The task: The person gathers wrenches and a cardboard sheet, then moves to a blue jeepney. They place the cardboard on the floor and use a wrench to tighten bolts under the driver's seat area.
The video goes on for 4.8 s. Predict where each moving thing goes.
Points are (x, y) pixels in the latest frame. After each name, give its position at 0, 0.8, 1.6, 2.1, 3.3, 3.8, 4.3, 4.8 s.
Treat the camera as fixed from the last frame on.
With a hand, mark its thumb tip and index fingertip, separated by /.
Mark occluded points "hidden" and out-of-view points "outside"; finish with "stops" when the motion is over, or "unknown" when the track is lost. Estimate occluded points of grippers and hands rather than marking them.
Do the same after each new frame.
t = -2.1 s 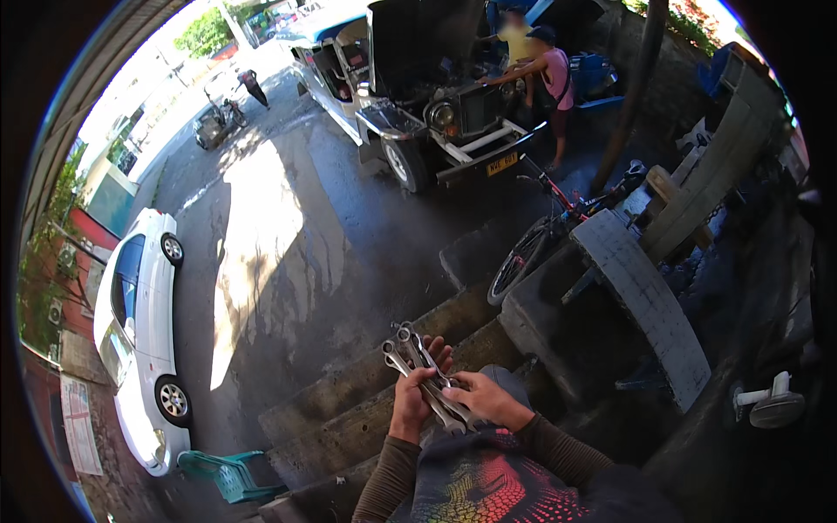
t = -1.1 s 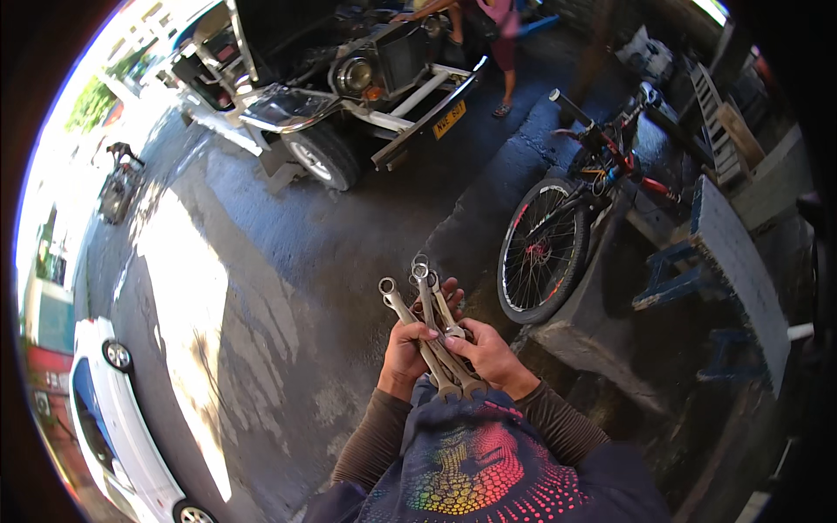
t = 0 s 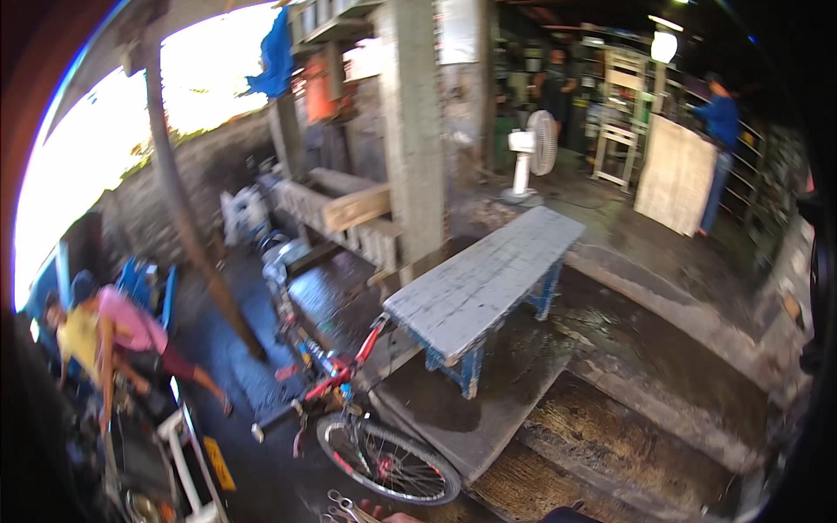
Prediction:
bunch of metal wrenches: (351, 510) (567, 488) (628, 404) (692, 353) (715, 268) (703, 204) (691, 167) (703, 150)
left hand: outside (554, 503)/(560, 511) (634, 418)/(632, 423) (675, 371)/(682, 385) (721, 273)/(720, 285) (714, 206)/(710, 213) (691, 176)/(691, 178) (707, 154)/(709, 158)
right hand: outside (566, 505)/(560, 506) (685, 448)/(681, 457) (703, 363)/(697, 361) (727, 278)/(723, 283) (721, 219)/(718, 222) (735, 188)/(730, 186) (721, 157)/(720, 161)

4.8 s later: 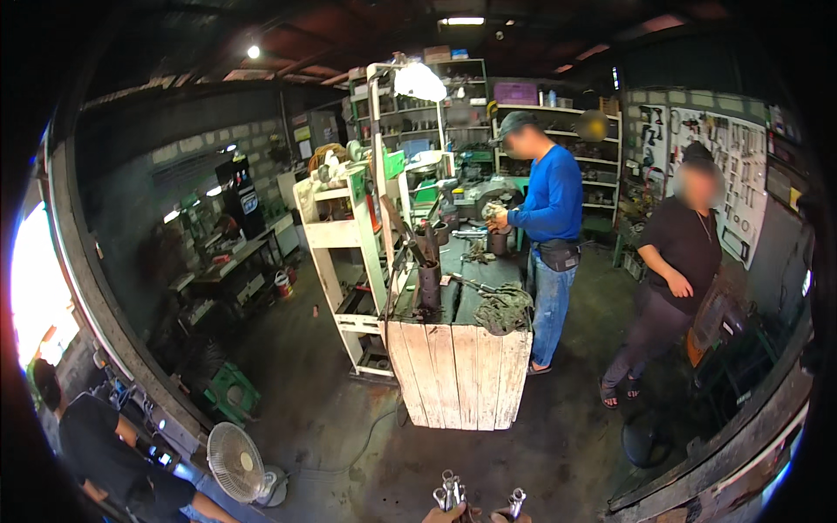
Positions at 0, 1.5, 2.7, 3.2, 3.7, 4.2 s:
bunch of metal wrenches: (452, 497) (423, 362) (477, 329) (476, 339) (486, 343) (516, 343)
left hand: (462, 504)/(468, 508) (429, 353)/(435, 361) (471, 322)/(481, 325) (466, 326)/(477, 329) (477, 332)/(491, 335) (515, 337)/(522, 340)
right hand: (495, 515)/(495, 513) (451, 347)/(454, 352) (488, 330)/(485, 315) (486, 328)/(486, 326) (488, 335)/(493, 342) (519, 332)/(527, 339)

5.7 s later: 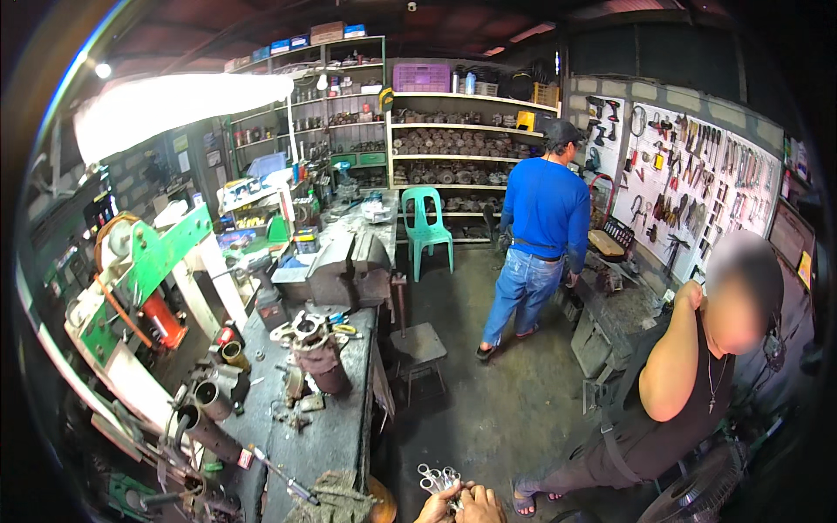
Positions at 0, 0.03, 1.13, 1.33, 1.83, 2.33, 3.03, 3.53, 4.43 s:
bunch of metal wrenches: (445, 486) (443, 481) (451, 311) (452, 290) (485, 275) (482, 247) (440, 224) hidden hidden
left hand: (457, 486)/(468, 486) (456, 479)/(467, 480) (452, 327)/(446, 332) (464, 303)/(464, 306) (490, 282)/(495, 285) (488, 249)/(489, 249) (441, 218)/(441, 220) (443, 216)/(442, 217) (461, 200)/(459, 203)
right hand: (458, 508)/(464, 495) (458, 501)/(464, 489) (526, 225)/(537, 228) (548, 219)/(554, 223) (497, 274)/(501, 278) (489, 246)/(491, 250) (484, 238)/(487, 242) (494, 232)/(493, 241) (521, 132)/(522, 131)

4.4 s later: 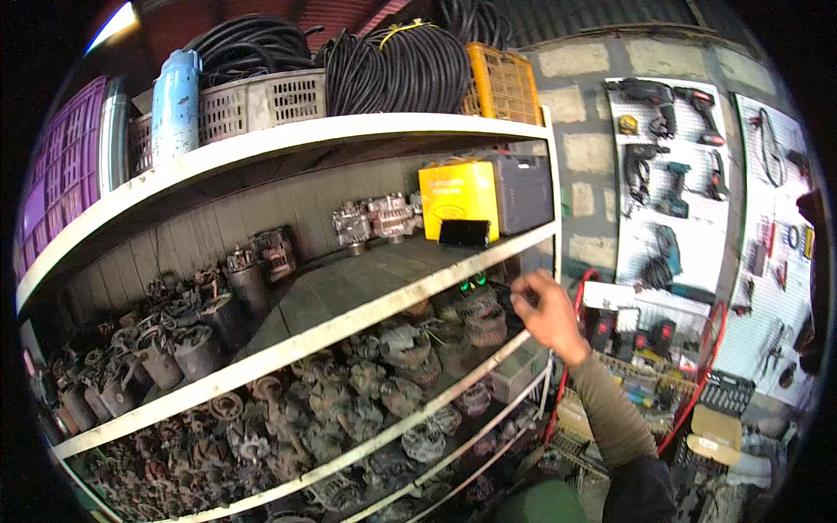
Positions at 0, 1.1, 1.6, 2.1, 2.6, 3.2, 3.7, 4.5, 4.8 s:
black smartphone: (463, 234) (455, 230) (456, 230) (462, 232) (462, 232) (454, 231) (440, 229) hidden hidden
left hand: outside (372, 520)/outside (371, 520)/outside (372, 522)/outside (371, 522)/outside outside outside outside unknown
right hand: (519, 302)/(521, 292) (464, 238)/(466, 216) (455, 234)/(460, 213) (478, 218)/(487, 217) (481, 215)/(486, 223) (484, 227)/(473, 227) (469, 226)/(463, 223) outside unknown

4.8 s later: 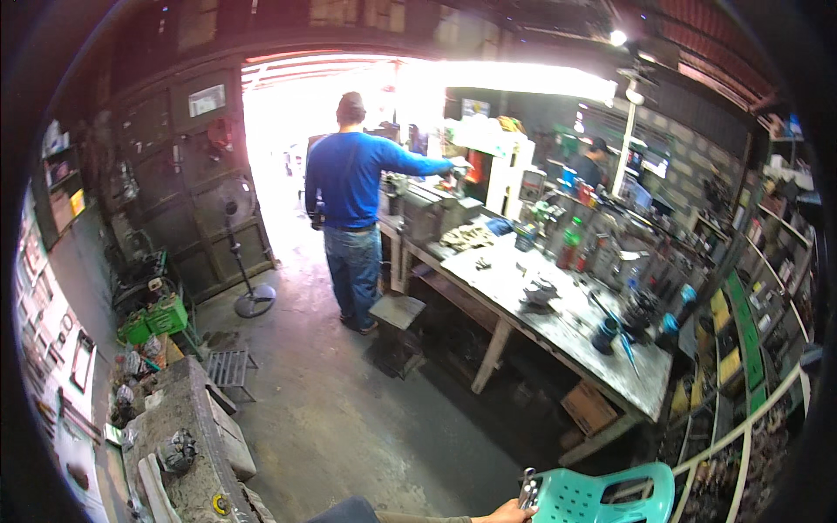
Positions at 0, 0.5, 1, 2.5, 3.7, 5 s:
bunch of metal wrenches: (528, 493) (413, 392) hidden (283, 216) (298, 173) (264, 213)
left hand: (535, 510)/(536, 511) (439, 405)/(437, 403) (346, 343)/(352, 341) (286, 218)/(286, 220) (302, 171)/(301, 173) (267, 211)/(266, 215)
right hand: outside (434, 422)/(434, 419) (352, 340)/(355, 334) (289, 209)/(289, 209) (302, 160)/(302, 162) (291, 195)/(293, 196)

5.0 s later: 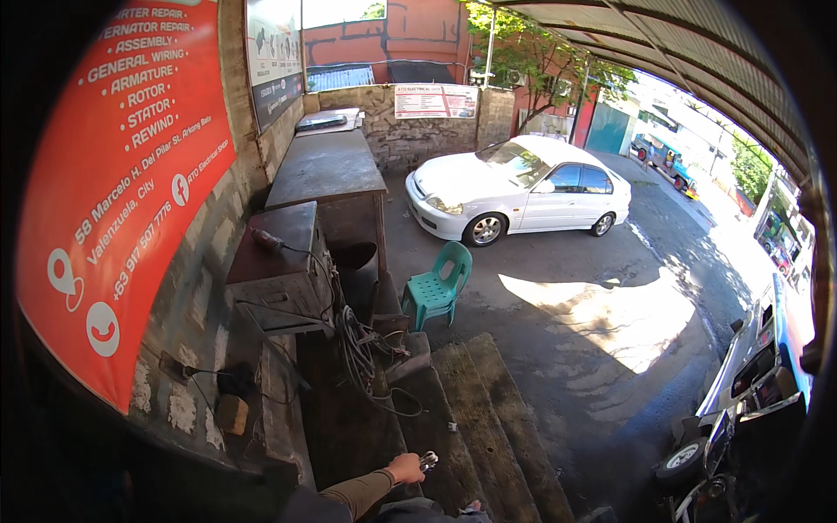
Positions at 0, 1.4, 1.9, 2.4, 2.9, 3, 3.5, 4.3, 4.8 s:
bunch of metal wrenches: (424, 464) (450, 385) (481, 316) (502, 264) (494, 239) (492, 231) (451, 212) (389, 143) (358, 118)
left hand: (422, 479)/(415, 471) (460, 384)/(452, 387) (520, 297)/(516, 298) (507, 269)/(504, 268) (500, 241)/(497, 242) (497, 232)/(494, 232) (455, 211)/(452, 212) (389, 144)/(389, 142) (359, 119)/(358, 117)
right hand: outside (549, 388)/(547, 394) (535, 352)/(534, 357) (541, 329)/(540, 333) (533, 288)/(533, 291) (528, 279)/(528, 282) (478, 228)/(479, 229) (410, 167)/(409, 168) (373, 121)/(372, 120)

